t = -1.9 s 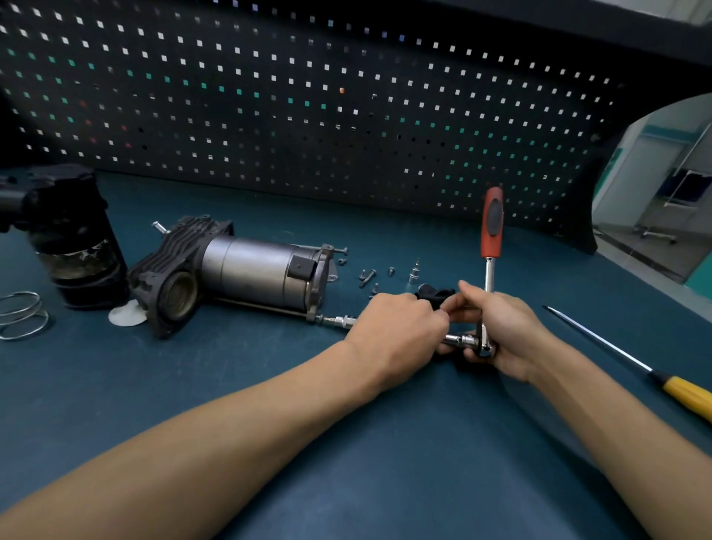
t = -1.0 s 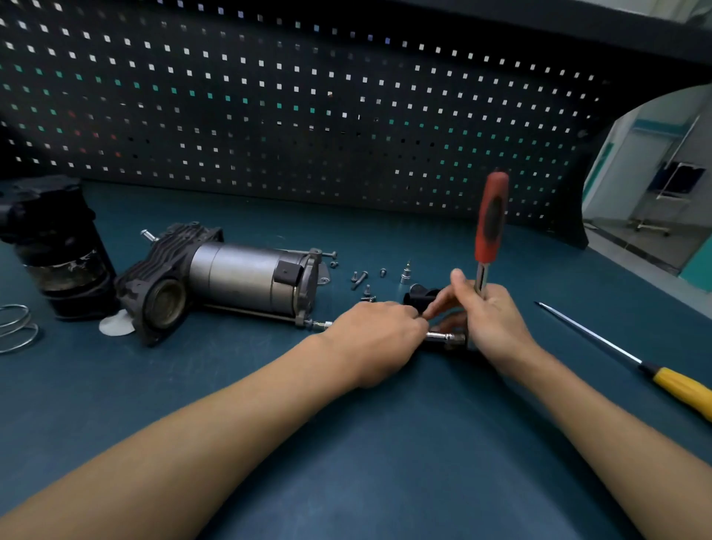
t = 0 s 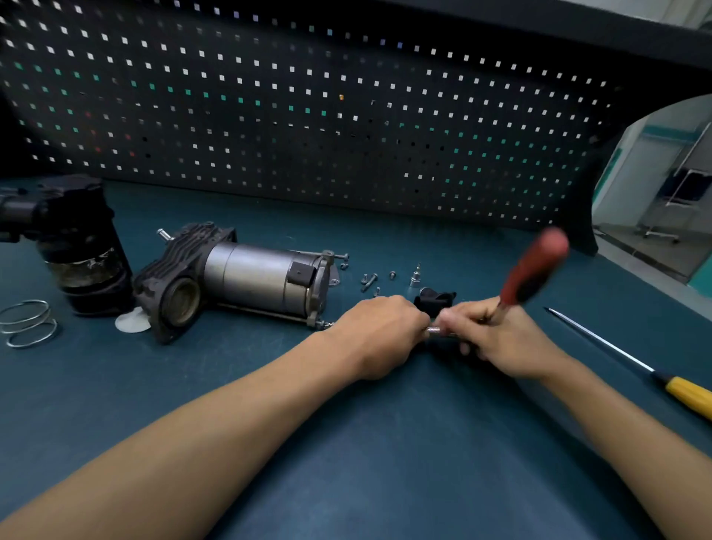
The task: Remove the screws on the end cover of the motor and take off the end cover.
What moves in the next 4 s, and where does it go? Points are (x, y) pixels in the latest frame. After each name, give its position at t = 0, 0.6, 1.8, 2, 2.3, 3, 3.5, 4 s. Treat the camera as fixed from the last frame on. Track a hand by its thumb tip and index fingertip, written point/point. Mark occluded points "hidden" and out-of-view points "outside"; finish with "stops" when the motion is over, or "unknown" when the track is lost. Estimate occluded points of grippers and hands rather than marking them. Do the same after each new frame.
red-handled ratchet wrench with extension bar: (498, 314) (503, 353) (508, 335) (504, 331) (486, 305) (485, 302) (490, 296) (502, 296)
left hand: (418, 328)/(411, 333) (413, 329)/(414, 330) (417, 327)/(420, 323) (415, 326)/(408, 330) (427, 336)/(414, 333) (436, 338)/(424, 331) (426, 335)/(415, 334) (427, 334)/(412, 335)
right hand: (440, 312)/(436, 336) (443, 313)/(465, 343) (439, 313)/(449, 339) (436, 318)/(459, 348) (453, 304)/(472, 329) (450, 300)/(471, 328) (451, 288)/(471, 326) (456, 278)/(464, 335)

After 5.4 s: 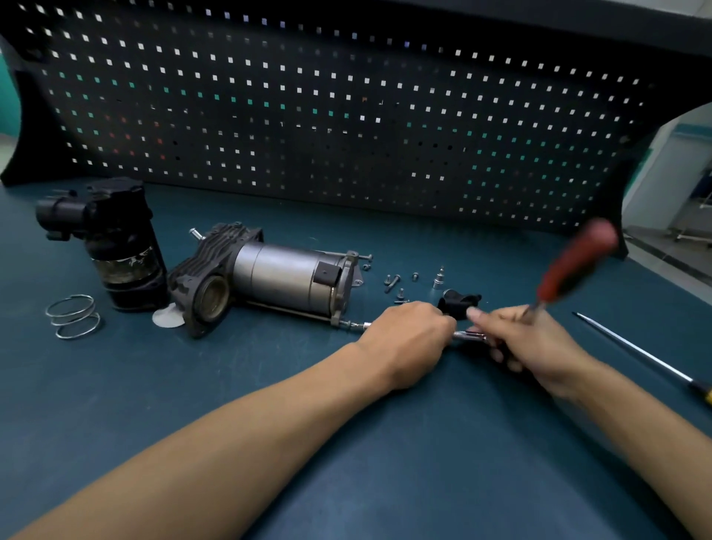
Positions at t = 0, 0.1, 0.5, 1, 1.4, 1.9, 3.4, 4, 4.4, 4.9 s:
red-handled ratchet wrench with extension bar: (531, 313) (518, 298) (526, 312) (522, 295) (531, 321) (558, 306) (546, 333) stops
long steel screw: (332, 253) (332, 253) (332, 253) (332, 253) (332, 253) (332, 253) (368, 257) (383, 266) (411, 244) (437, 333)
long steel screw: (295, 313) (295, 313) (295, 313) (295, 313) (295, 313) (295, 313) (295, 313) (295, 313) (295, 313) (347, 323)
left hand: (438, 329)/(433, 336) (442, 331)/(435, 334) (455, 334)/(440, 337) (433, 328)/(434, 333) (455, 334)/(439, 336) (437, 344)/(419, 332) (338, 273)/(327, 248) (348, 275)/(335, 248) stops
right hand: (464, 304)/(498, 341) (474, 298)/(500, 328) (464, 332)/(511, 346) (482, 285)/(505, 330) (473, 311)/(474, 345) (513, 286)/(539, 335) (421, 270)/(415, 268) (397, 278)/(405, 283) (431, 264)/(429, 261) (394, 328)/(397, 332)

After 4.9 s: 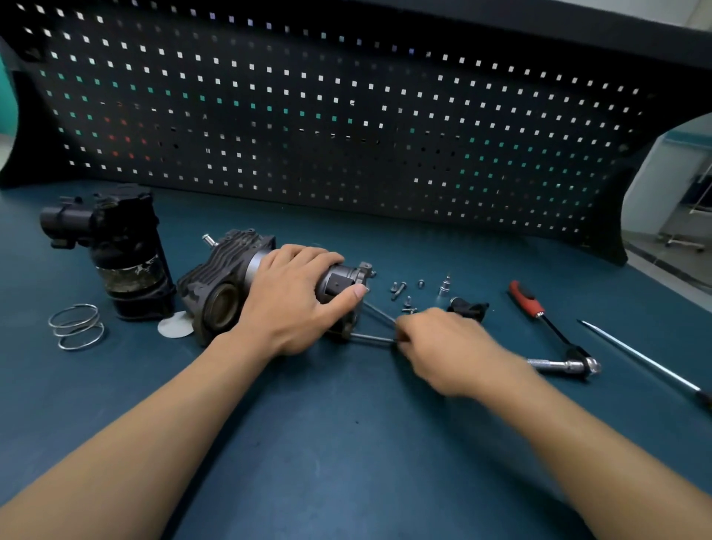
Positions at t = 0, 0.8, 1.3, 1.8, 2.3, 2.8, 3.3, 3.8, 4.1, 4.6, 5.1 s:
silver motor with finned compressor housing: (263, 285) (263, 284) (273, 280) (271, 282) (270, 282) (276, 286) (274, 283) (273, 282) (275, 280) (284, 287) (286, 252)
round metal motor end cover: (357, 298) (357, 298) (359, 298) (354, 302) (354, 303) (354, 308) (357, 304) (356, 303) (357, 300) (366, 311) (329, 230)
long steel screw: (367, 337) (455, 321) hidden hidden hidden (426, 324) stops
left hand: (362, 285)/(344, 257) (360, 284)/(343, 259) (316, 321)/(332, 247) (299, 322)/(333, 252) (316, 329)/(326, 257) (317, 342)/(329, 264) (319, 335)/(327, 259) (321, 332)/(327, 255) (322, 332)/(327, 254) (328, 341)/(338, 262) (327, 284)/(315, 193)
right hand: (403, 338)/(407, 342) (507, 323)/(508, 330) (315, 336)/(347, 248) (333, 331)/(336, 249) (335, 331)/(329, 261) (314, 346)/(347, 268) (334, 336)/(346, 263) (337, 334)/(346, 263) (339, 333)/(344, 259) (338, 362)/(356, 251) (328, 280)/(303, 177)

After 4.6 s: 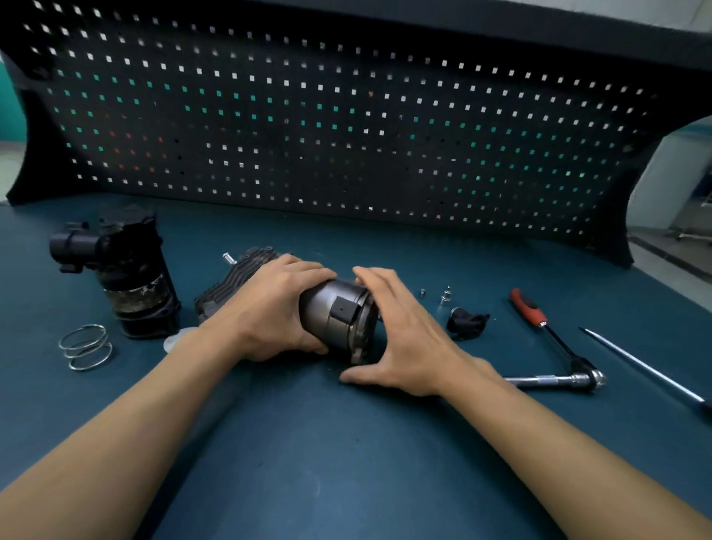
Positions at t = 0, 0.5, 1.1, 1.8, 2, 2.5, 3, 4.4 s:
silver motor with finned compressor housing: (286, 302) (284, 266) (253, 254) (261, 269) (251, 260) (267, 272) (270, 257) (269, 297)
round metal motor end cover: (366, 327) (329, 255) (298, 240) (305, 259) (297, 244) (313, 258) (340, 215) hidden
left hand: (329, 356)/(338, 277) (326, 303)/(313, 213) (310, 282)/(280, 198) (313, 300)/(299, 232) (309, 287)/(285, 225) (318, 301)/(303, 238) (312, 282)/(294, 228) (331, 347)/(339, 275)
right hand: (339, 377)/(355, 267) (327, 300)/(301, 198) (292, 277)/(291, 213) (301, 303)/(309, 228) (296, 291)/(297, 218) (312, 301)/(312, 228) (340, 264)/(351, 186) (314, 308)/(333, 293)

